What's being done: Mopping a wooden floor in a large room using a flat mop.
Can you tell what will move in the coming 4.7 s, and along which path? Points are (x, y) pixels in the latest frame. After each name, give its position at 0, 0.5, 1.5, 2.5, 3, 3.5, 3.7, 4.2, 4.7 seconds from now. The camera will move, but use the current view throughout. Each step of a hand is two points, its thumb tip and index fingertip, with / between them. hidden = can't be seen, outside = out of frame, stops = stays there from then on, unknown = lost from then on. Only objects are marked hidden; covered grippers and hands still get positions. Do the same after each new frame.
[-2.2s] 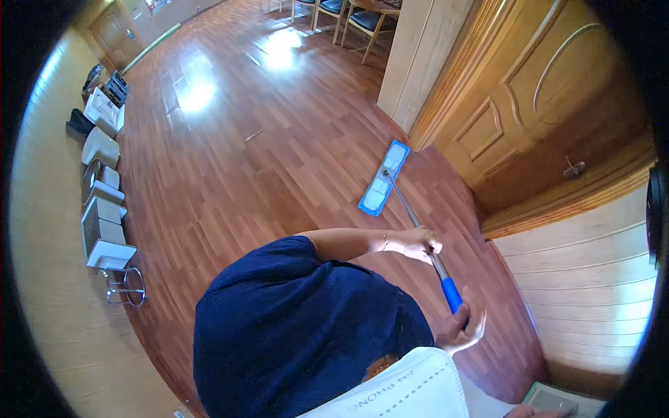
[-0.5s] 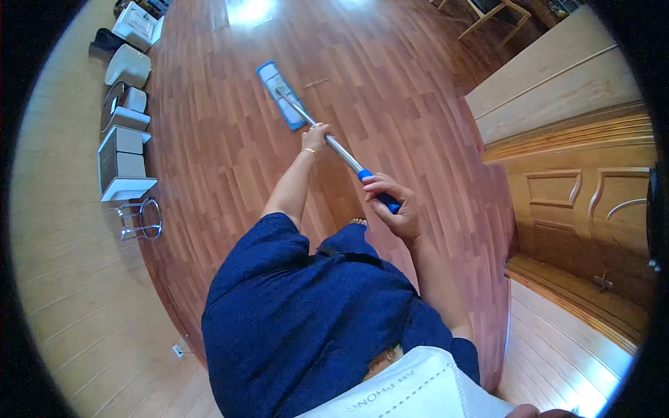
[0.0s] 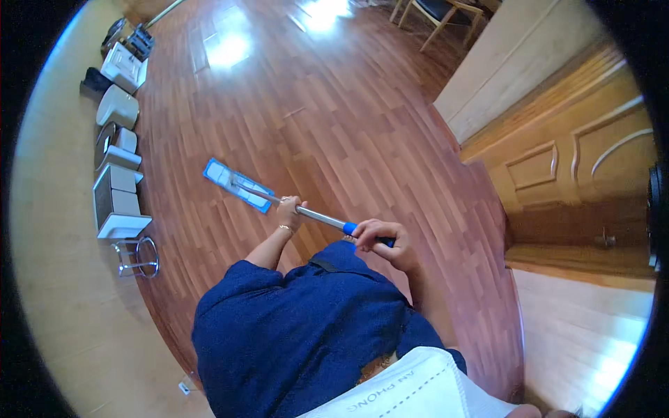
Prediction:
flat mop with blue head and metal pole: (275, 200) (358, 205) (412, 339) (295, 217) (214, 202) (190, 230) (182, 245) (185, 281) (242, 296)
left hand: (308, 203)/(299, 208) (381, 226)/(369, 224) (392, 368)/(397, 363) (338, 234)/(329, 229) (279, 197)/(278, 195) (230, 227)/(225, 230) (220, 240)/(216, 243) (222, 267)/(219, 272) (287, 289)/(276, 291)
right hand: (371, 249)/(362, 245) (430, 335)/(421, 331) outside (316, 351)/(319, 345) (248, 288)/(247, 279) (223, 299)/(214, 297) (219, 308)/(211, 308) (236, 345)/(228, 344) (285, 417)/(275, 413)

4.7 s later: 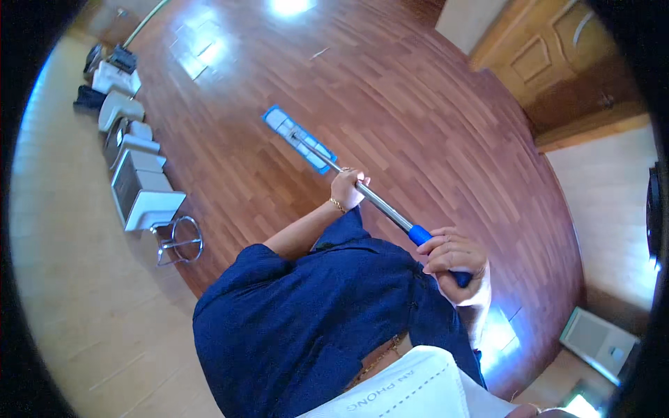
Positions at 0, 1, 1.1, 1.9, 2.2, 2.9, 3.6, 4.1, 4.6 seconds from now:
flat mop with blue head and metal pole: (338, 168) (441, 263) (429, 265) (281, 196) (247, 192) (243, 261) (247, 336) (292, 387) (331, 377)
left hand: (368, 181)/(357, 186) (451, 303)/(451, 298) (445, 306)/(445, 302) (343, 194)/(337, 194) (289, 186)/(287, 183) (291, 228)/(290, 227) (278, 288)/(278, 296) (308, 334)/(312, 343) (339, 333)/(339, 337)
right hand: (442, 275)/(431, 271) outside outside (353, 317)/(365, 298) (291, 272)/(293, 271) (313, 339)/(310, 320) (307, 357)/(298, 354) (307, 390)/(300, 388) (324, 355)/(327, 352)

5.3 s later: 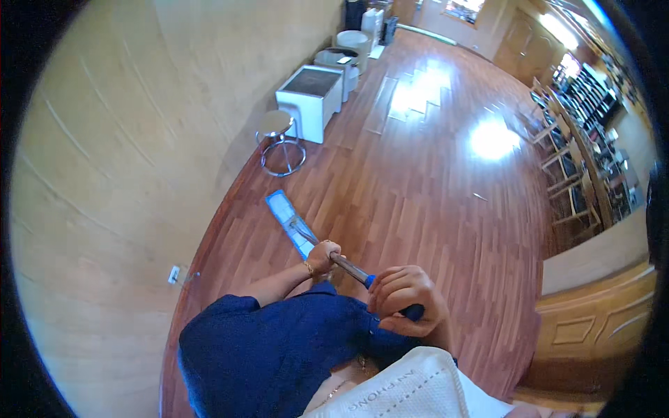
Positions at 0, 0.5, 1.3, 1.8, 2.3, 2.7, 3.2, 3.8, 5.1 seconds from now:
flat mop with blue head and metal pole: (313, 240) (320, 188) (297, 168) (324, 225) (360, 372) outside outside (404, 386) (429, 293)
left hand: (345, 259)/(333, 259) (337, 218)/(338, 210) (256, 197)/(250, 191) (186, 184)/(195, 166) (279, 263)/(302, 264) (318, 373)/(332, 382) (308, 396)/(317, 401) (329, 368)/(344, 366) (352, 301)/(370, 286)
right hand: (380, 323)/(388, 315) (303, 239)/(317, 236) (287, 197)/(292, 195) (272, 217)/(288, 221) (334, 317)/(341, 327) (324, 390)/(328, 396) (316, 416)/(319, 417) (385, 365)/(388, 366) (391, 274)/(391, 280)

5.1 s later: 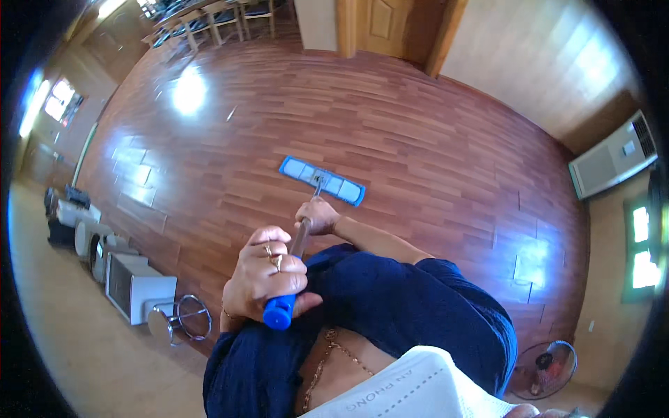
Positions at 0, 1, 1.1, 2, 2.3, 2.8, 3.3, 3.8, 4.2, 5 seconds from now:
flat mop with blue head and metal pole: (316, 196) (475, 222) (476, 231) (455, 185) (435, 143) (400, 140) (374, 171) (389, 131) (421, 108) (465, 124)
left hand: (320, 301)/(302, 286) (425, 212)/(426, 200) (431, 210)/(430, 201) (455, 175)/(456, 169) (449, 148)/(445, 143) (431, 145)/(421, 146) (487, 186)/(472, 197) (459, 160)/(445, 161) (434, 137)/(424, 127) (468, 133)/(463, 126)
right hand: (298, 228)/(305, 227) (438, 228)/(444, 227) (439, 235)/(445, 234) (452, 186)/(449, 189) (409, 148)/(408, 151) (379, 158)/(378, 158) (368, 214)/(363, 208) (366, 170)/(367, 166) (396, 132)/(400, 135) (441, 129)/(442, 132)

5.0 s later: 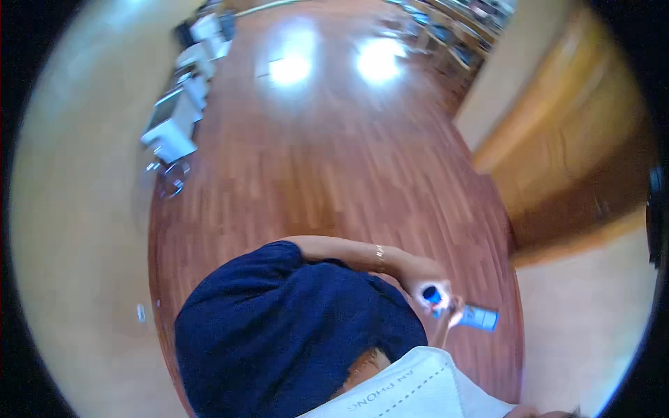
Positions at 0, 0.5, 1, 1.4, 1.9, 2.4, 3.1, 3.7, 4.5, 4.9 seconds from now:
flat mop with blue head and metal pole: (460, 312) (443, 237) (339, 208) (293, 225) (262, 219) (254, 207) (254, 197) (286, 189) (419, 197) (443, 219)
left hand: (424, 315)/(431, 305) (423, 296)/(426, 282) (380, 288)/(384, 272) (370, 252)/(364, 240) (320, 229)/(310, 229) (290, 216)/(283, 219) (281, 211)/(283, 211) (306, 209)/(306, 210) (412, 243)/(412, 238) (425, 273)/(428, 268)
right hand: (453, 293)/(452, 296) (423, 238)/(427, 242) (346, 219)/(352, 220) (346, 185)/(335, 189) (348, 237)/(344, 254) (290, 235)/(299, 243) (301, 230)/(311, 244) (360, 214)/(365, 231) (416, 305)/(435, 295) (419, 305)/(419, 316)

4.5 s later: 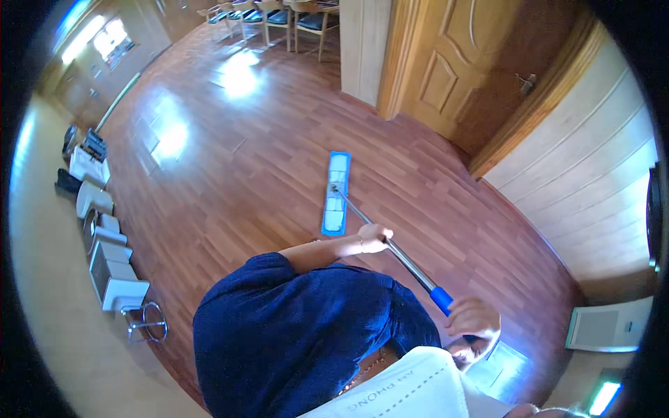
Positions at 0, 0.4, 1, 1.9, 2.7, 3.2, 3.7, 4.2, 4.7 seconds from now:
flat mop with blue head and metal pole: (367, 220) (400, 217) (362, 158) (257, 166) (347, 209) (397, 298) (354, 307) (282, 250) (225, 207)
left hand: (385, 245)/(382, 242) (415, 261)/(415, 255) (383, 191)/(382, 189) (288, 180)/(281, 184) (365, 244)/(359, 238) (392, 333)/(394, 332) (360, 358)/(364, 354) (326, 290)/(322, 286) (263, 226)/(259, 226)
right hand: (446, 359)/(454, 333) (445, 348)/(450, 350) (410, 218)/(411, 222) (302, 189)/(306, 187) (342, 326)/(350, 328) outside outside outside (244, 280)/(245, 282)

